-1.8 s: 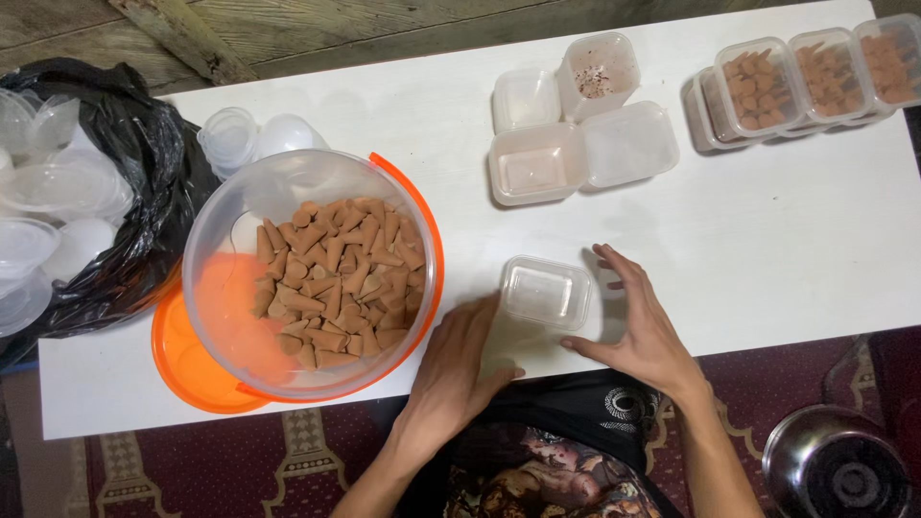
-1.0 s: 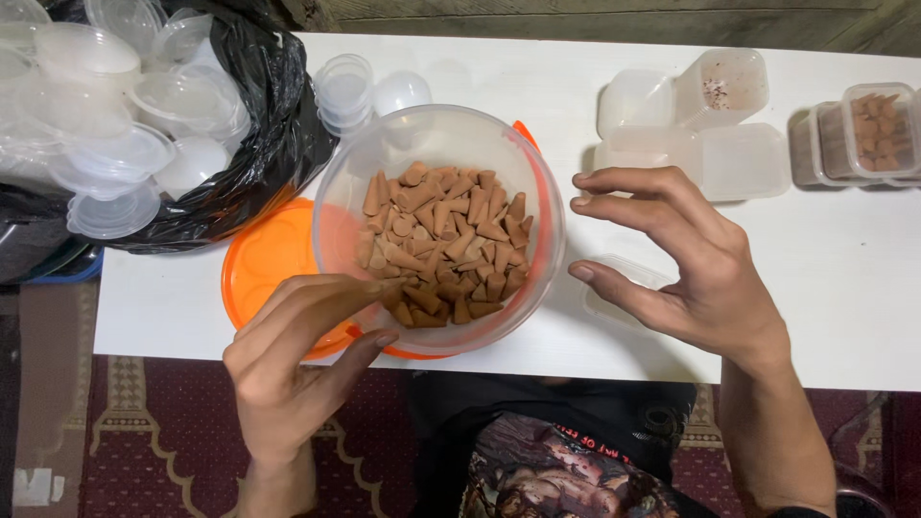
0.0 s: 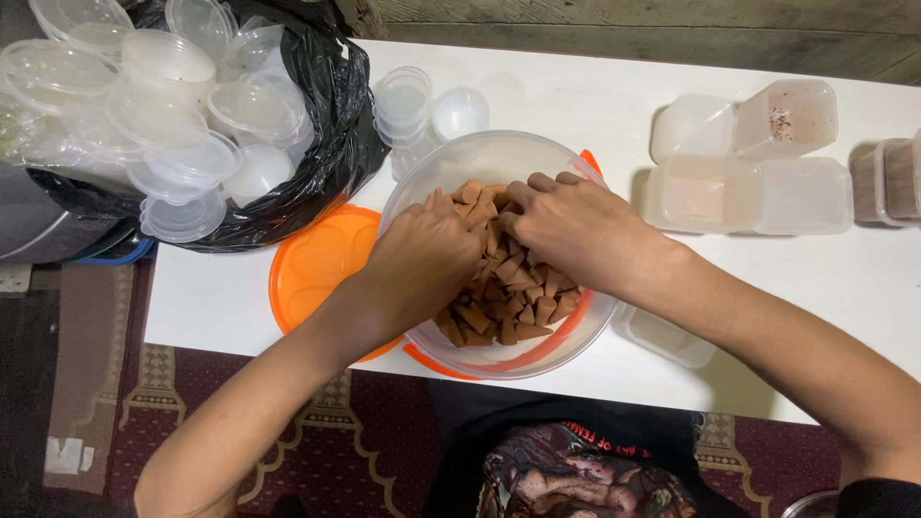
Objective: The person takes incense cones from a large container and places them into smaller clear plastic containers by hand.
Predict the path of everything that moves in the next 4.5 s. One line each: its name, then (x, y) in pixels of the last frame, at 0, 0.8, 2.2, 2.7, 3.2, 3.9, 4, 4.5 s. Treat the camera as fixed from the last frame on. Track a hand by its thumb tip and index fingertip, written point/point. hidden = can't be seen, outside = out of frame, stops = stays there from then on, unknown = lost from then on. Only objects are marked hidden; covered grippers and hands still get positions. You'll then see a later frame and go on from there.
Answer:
small clear rectangular plastic container: (666, 331) (666, 331) (666, 331) (666, 331) (683, 329) (668, 315) (670, 316) (684, 320)
brown incense cone: hidden hidden (735, 286) (760, 310) (693, 316) (673, 299) stops
brown incense cone: hidden hidden hidden (758, 367) (700, 325) (654, 293) (656, 293) (676, 299)
left hand: (461, 246)/(457, 250) (469, 247)/(466, 243) (582, 284)/(593, 223) (764, 379)/(759, 366) (672, 304)/(673, 302) (652, 300)/(655, 283) (654, 298)/(657, 280) (682, 322)/(669, 283)
right hand: (537, 236)/(534, 227) (571, 229)/(557, 223) (764, 313)/(751, 289) (782, 337)/(760, 311) (703, 328)/(698, 318) (682, 308)/(680, 300) (681, 307)/(681, 298) (688, 312)/(692, 297)

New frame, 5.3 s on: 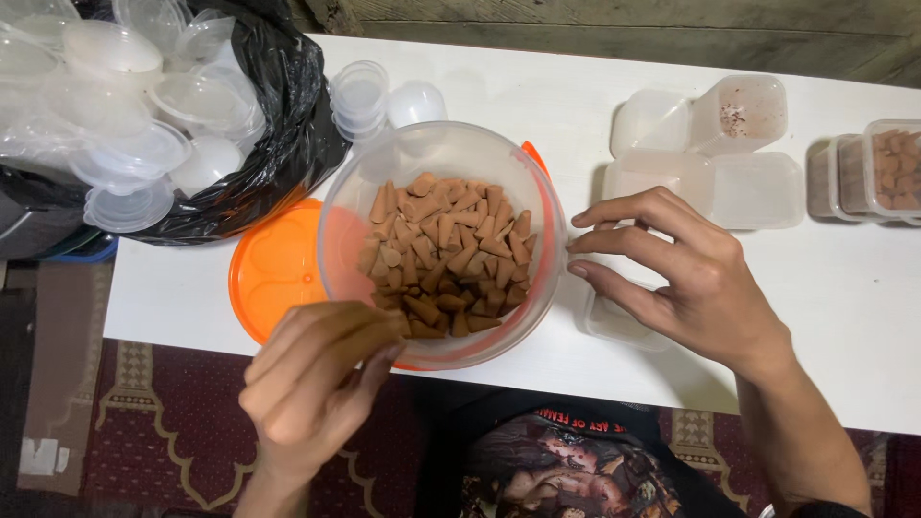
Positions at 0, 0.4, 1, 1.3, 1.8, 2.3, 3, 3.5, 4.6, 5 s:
brown incense cone: hidden hidden hidden hidden hidden hidden hidden (528, 297) (695, 322) (663, 307)
brown incense cone: hidden hidden hidden hidden hidden hidden (413, 275) (472, 287) hidden hidden
left hand: (393, 335)/(392, 328) (383, 265)/(407, 246) (409, 294)/(410, 310) (388, 292)/(389, 322) (400, 298)/(406, 324) (376, 272)/(403, 288) (402, 295)/(410, 288) (476, 300)/(474, 296) (667, 336)/(666, 328) (646, 306)/(647, 303)
right hand: (576, 270)/(577, 249) (485, 257)/(477, 236) (476, 289)/(484, 286) (460, 303)/(480, 294) (497, 245)/(503, 249) (482, 287)/(456, 300) (466, 310)/(487, 310) (555, 300)/(530, 289) (709, 331)/(698, 321) (678, 318)/(677, 312)

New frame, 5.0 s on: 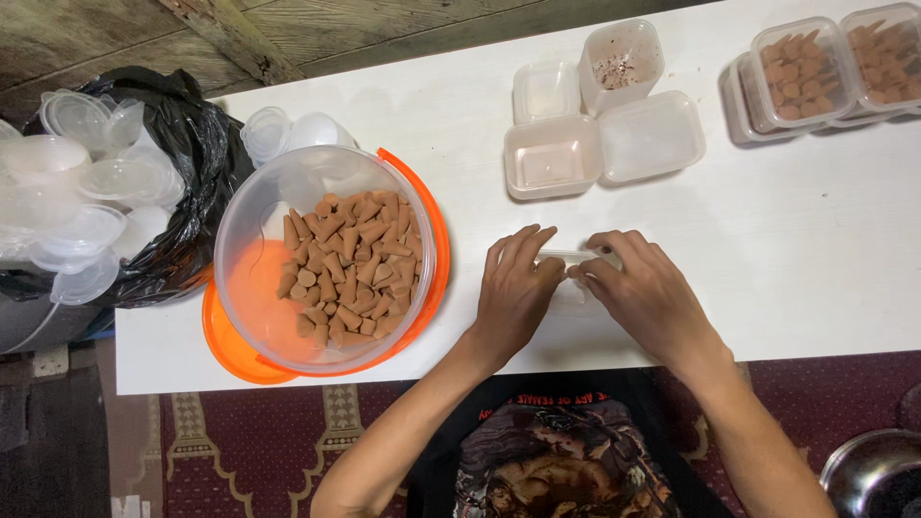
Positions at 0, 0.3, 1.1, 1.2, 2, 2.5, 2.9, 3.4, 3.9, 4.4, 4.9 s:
right hand: (589, 278)/(588, 273) (583, 274)/(583, 267) (584, 273)/(583, 268) (587, 275)/(582, 272) (583, 272)/(575, 270) (579, 267)/(577, 258) (580, 262)/(580, 257) (585, 265)/(580, 260) (585, 264)/(578, 260) (579, 262)/(574, 257) (578, 264)/(588, 257)

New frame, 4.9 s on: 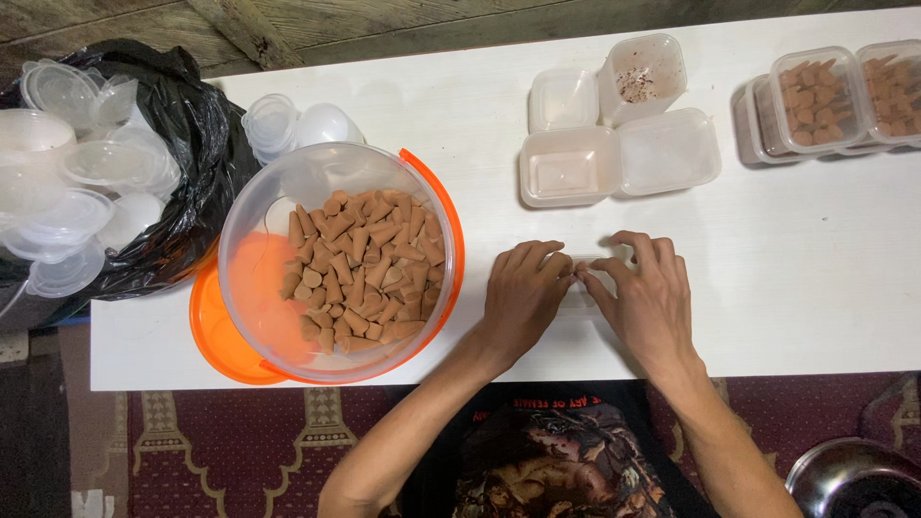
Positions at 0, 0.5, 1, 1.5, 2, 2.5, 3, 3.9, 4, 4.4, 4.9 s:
left hand: (567, 275)/(564, 272) (563, 273)/(564, 273) (563, 274)/(562, 268) (564, 281)/(563, 252) (507, 421)/(494, 397) (286, 337)/(262, 340) (262, 301)/(262, 283) (332, 257)/(327, 283) (333, 257)/(331, 285) (354, 268)/(339, 285) (288, 259)/(277, 271)
right hand: (589, 276)/(599, 270) (584, 278)/(589, 269) (586, 277)/(591, 270) (587, 284)/(597, 278) (570, 280)/(570, 261) (420, 278)/(414, 258) (402, 233)/(398, 240) (418, 237)/(418, 228) (416, 231)/(415, 228) (403, 231)/(411, 229) (401, 222)/(412, 227)

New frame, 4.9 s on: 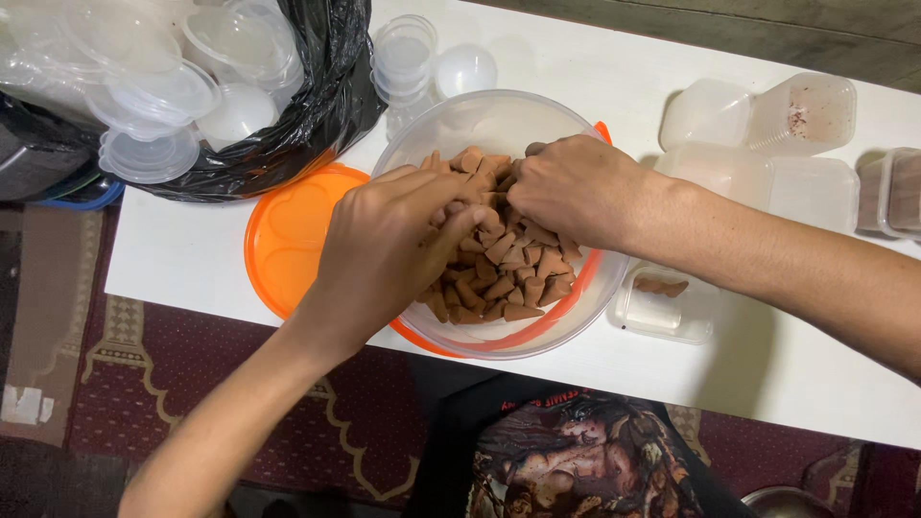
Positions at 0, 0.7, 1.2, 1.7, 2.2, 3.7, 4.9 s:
brown incense cone: hidden hidden (524, 190) (763, 295) (820, 320) (672, 295) (657, 296)
brown incense cone: (485, 216) (484, 201) (484, 207) (634, 258) (720, 334) (653, 298) hidden
left hand: (478, 207)/(461, 217) (473, 195)/(472, 197) (480, 202)/(474, 201) (612, 268)/(610, 259) (711, 330)/(726, 339) (650, 309)/(662, 288) (675, 347)/(663, 264)
right hand: (554, 195)/(567, 203) (562, 200)/(564, 211) (565, 218)/(573, 208) (803, 321)/(775, 292) (850, 347)/(841, 323) (680, 307)/(678, 300) (654, 303)/(656, 295)

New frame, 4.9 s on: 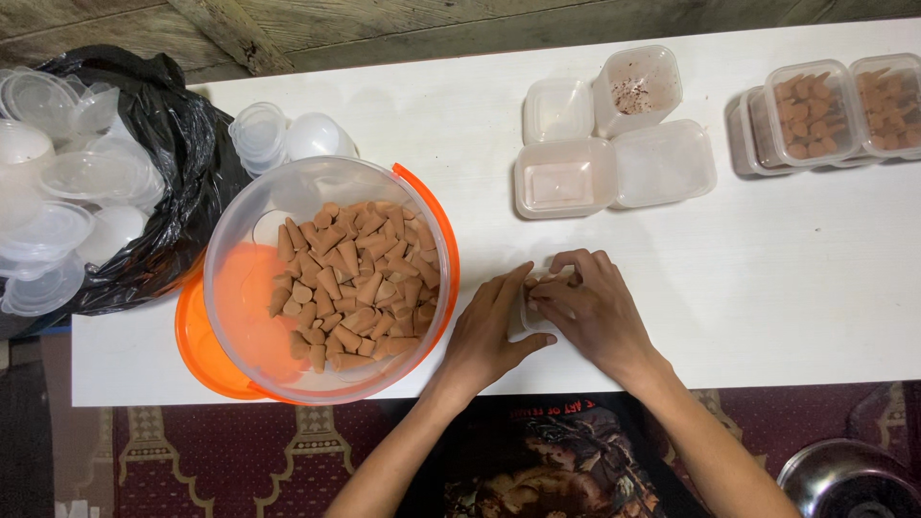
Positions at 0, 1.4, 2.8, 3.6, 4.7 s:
right hand: (537, 304)/(539, 296) (583, 298)/(583, 294) (583, 297)/(585, 291) (582, 299)/(575, 290) (587, 292)/(591, 289)

